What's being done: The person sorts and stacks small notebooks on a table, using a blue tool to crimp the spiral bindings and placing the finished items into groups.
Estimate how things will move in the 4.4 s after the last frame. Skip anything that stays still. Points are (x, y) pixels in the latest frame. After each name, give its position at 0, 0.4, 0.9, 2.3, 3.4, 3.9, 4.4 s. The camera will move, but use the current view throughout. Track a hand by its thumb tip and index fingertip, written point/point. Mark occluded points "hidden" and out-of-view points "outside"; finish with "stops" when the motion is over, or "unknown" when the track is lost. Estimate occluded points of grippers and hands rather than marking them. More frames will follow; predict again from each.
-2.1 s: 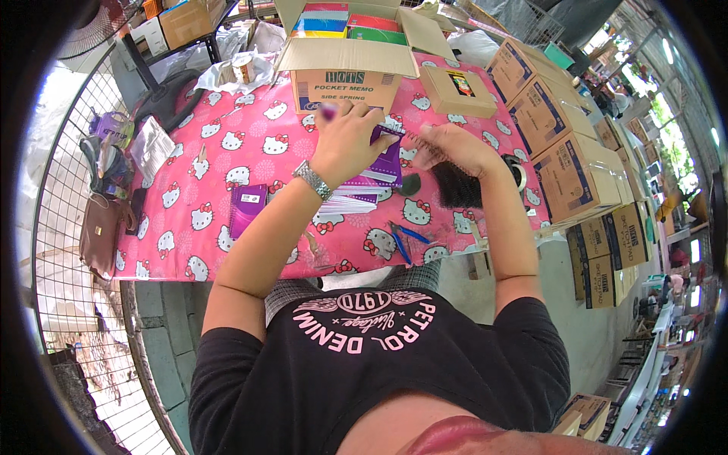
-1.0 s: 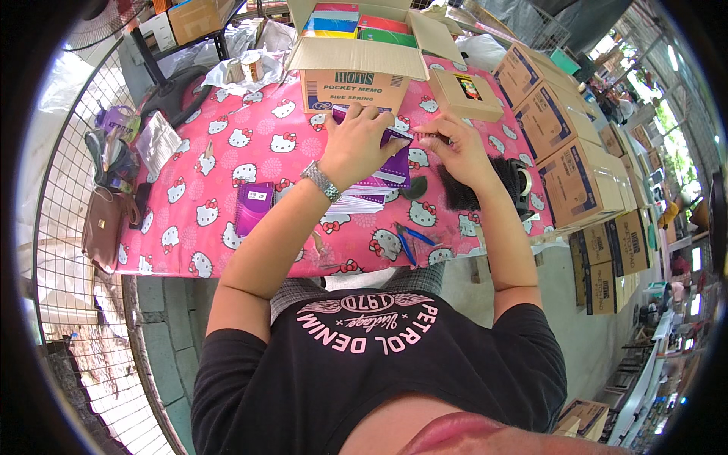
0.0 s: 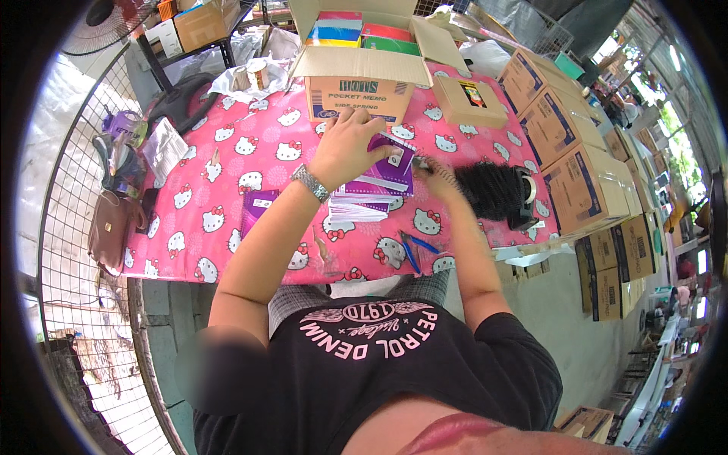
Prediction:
blue-handled pliers: (412, 245) (412, 245) (412, 245) (404, 190) (414, 244) stops
dark green rubber pad: (421, 166) (431, 137) (408, 133) hidden (415, 191) stops
purple pocket notebook: (383, 154) (383, 158) (373, 160) (386, 136) (262, 219) (257, 208) (257, 208)
black spiral coil: (432, 166) (425, 159) (404, 151) (398, 126) (277, 219) (244, 215) (244, 215)
black spiral coil: hidden hidden hidden hidden hidden (458, 180) (433, 150)
left hand: (393, 154)/(379, 133) (399, 158)/(384, 137) (395, 161)/(383, 135) (373, 146)/(369, 137) (268, 202)/(270, 185) (374, 188)/(386, 172) (380, 148)/(387, 139)
right hand: (412, 171)/(416, 161) (430, 144)/(411, 132) (421, 142)/(400, 134) (402, 205)/(417, 172) (441, 190)/(450, 184) (455, 175)/(456, 173) (417, 155)/(418, 139)

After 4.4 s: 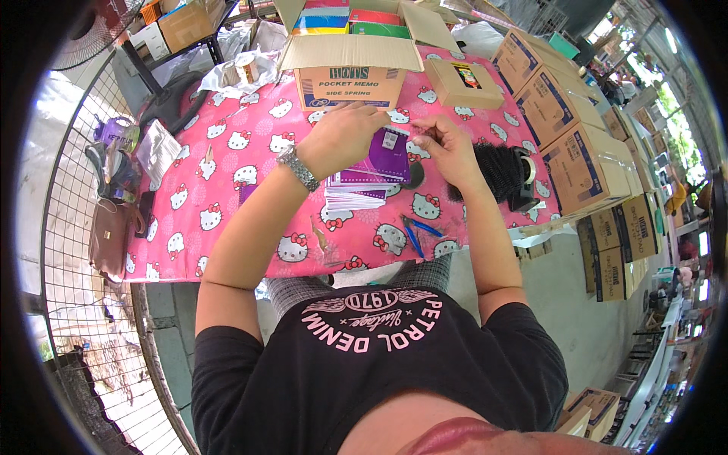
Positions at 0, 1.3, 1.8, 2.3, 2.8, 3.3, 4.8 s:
blue-handled pliers: (414, 230) (414, 230) (414, 230) (414, 230) (414, 230) (414, 230) (362, 150)
dark green rubber pad: (415, 175) (417, 167) (415, 125) (412, 117) (403, 106) (381, 107) hidden
purple pocket notebook: (381, 148) (389, 155) (385, 146) (383, 146) (376, 147) (370, 145) (378, 122)
black spiral coil: (430, 133) (433, 153) (425, 148) (417, 145) (401, 132) (381, 121) (375, 110)
left hand: (375, 134)/(382, 124) (401, 145)/(394, 129) (397, 148)/(381, 127) (395, 149)/(379, 123) (367, 127)/(362, 110) (359, 122)/(351, 110) (345, 129)/(344, 120)
right hand: (414, 139)/(414, 123) (402, 176)/(407, 166) (427, 126)/(403, 125) (442, 116)/(404, 116) (416, 100)/(388, 101) (385, 109)/(374, 105) (365, 161)/(370, 138)

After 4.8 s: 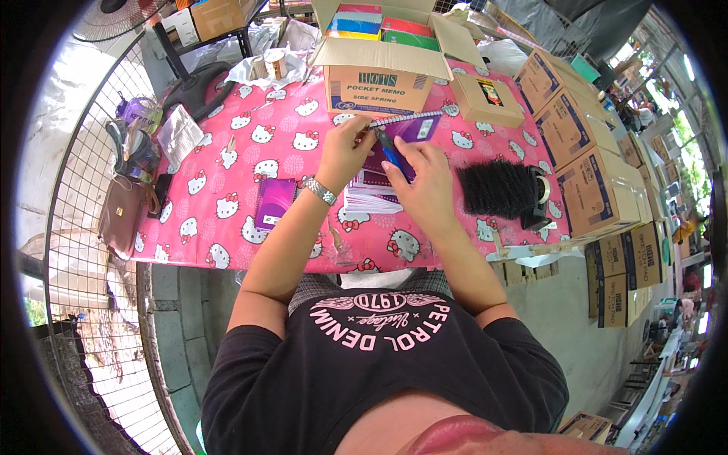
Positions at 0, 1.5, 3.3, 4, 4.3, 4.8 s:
blue-handled pliers: (391, 154) (422, 236) stops
dark green rubber pad: hidden (433, 188) hidden (461, 135) (425, 135) (440, 123)
purple pocket notebook: (406, 129) (275, 199) stops
purple pocket notebook: (384, 163) (393, 154) (401, 152) (412, 156) (408, 152) (400, 156)
black spiral coil: (405, 117) (260, 198) stops
black spiral coil: hidden (482, 159) (461, 157) (451, 162) (435, 154) (420, 144)
left hand: (373, 132)/(373, 123) (393, 179)/(406, 168) (423, 148)/(419, 139) (418, 158)/(407, 137) (419, 161)/(407, 135) (398, 145)/(385, 125)
right hand: (390, 164)/(397, 143) (482, 166)/(477, 151) (428, 169)/(440, 170) (449, 140)/(435, 128) (431, 144)/(425, 134) (440, 125)/(413, 123)

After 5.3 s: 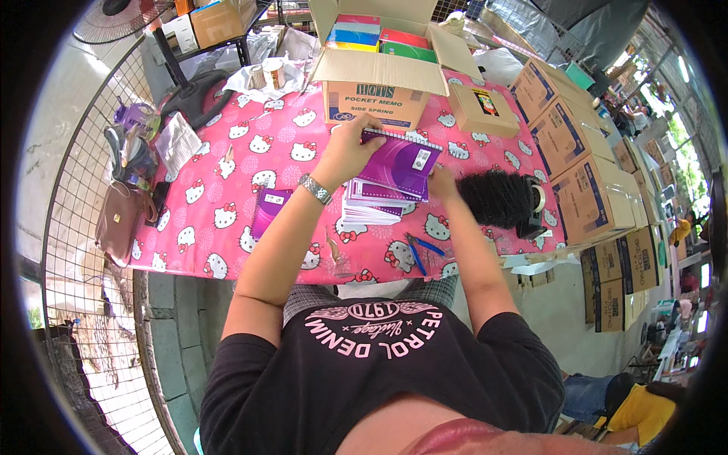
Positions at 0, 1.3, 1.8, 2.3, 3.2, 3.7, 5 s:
blue-handled pliers: (419, 248) (383, 181) (408, 246) stops
dark green rubber pad: hidden hidden (423, 196) (423, 196) (423, 196) (423, 196) (453, 149)
purple pocket notebook: (397, 164) (397, 130) (272, 222) (269, 215) stops
purple pocket notebook: hidden (389, 170) (389, 170) (389, 170) (408, 168) stops
black spiral coil: (403, 136) (396, 125) hidden hidden (253, 216) stops
black spiral coil: hidden hidden hidden (462, 187) (454, 160) (440, 163) (442, 173)
left hand: (384, 140)/(376, 131) (356, 144)/(363, 133) (280, 184)/(276, 185) (335, 164)/(336, 149) (411, 154)/(402, 146) (409, 158)/(403, 149) (412, 171)/(397, 153)
right hand: (414, 177)/(427, 174) (388, 175)/(375, 172) (406, 250)/(413, 235) (455, 192)/(458, 192) (443, 161)/(441, 146) (433, 176)/(429, 160) (462, 157)/(428, 135)

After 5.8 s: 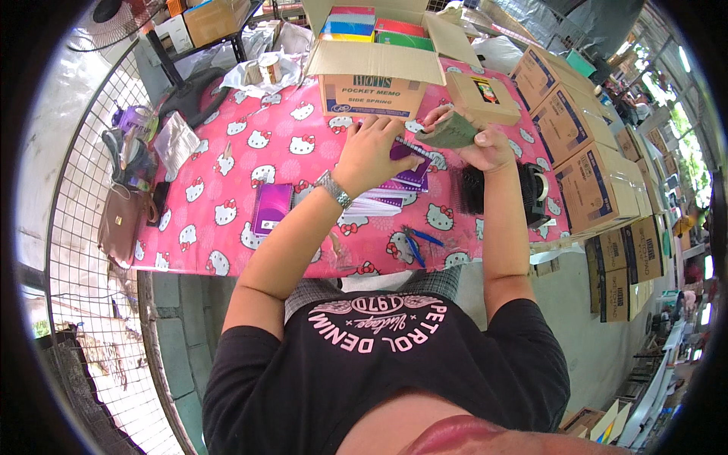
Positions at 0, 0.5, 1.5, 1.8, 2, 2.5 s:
blue-handled pliers: (415, 240) (415, 240) (417, 238) (449, 203) (455, 196) (417, 170)
dark green rubber pad: (448, 132) (408, 120) hidden hidden hidden hidden
purple pocket notebook: (402, 160) (393, 155) (405, 126) (393, 121) (397, 129) (392, 142)
black spiral coil: (435, 162) (413, 141) (404, 112) (390, 108) (395, 115) (391, 117)
left hand: (415, 161)/(398, 135) (395, 143)/(381, 124) (390, 124)/(375, 121) (384, 120)/(364, 121) (380, 118)/(364, 119) (375, 125)/(363, 119)
right hand: (457, 141)/(423, 123) (422, 129)/(399, 113) (417, 243)/(429, 222) (445, 211)/(461, 192) (447, 203)/(465, 182) (411, 188)/(432, 153)

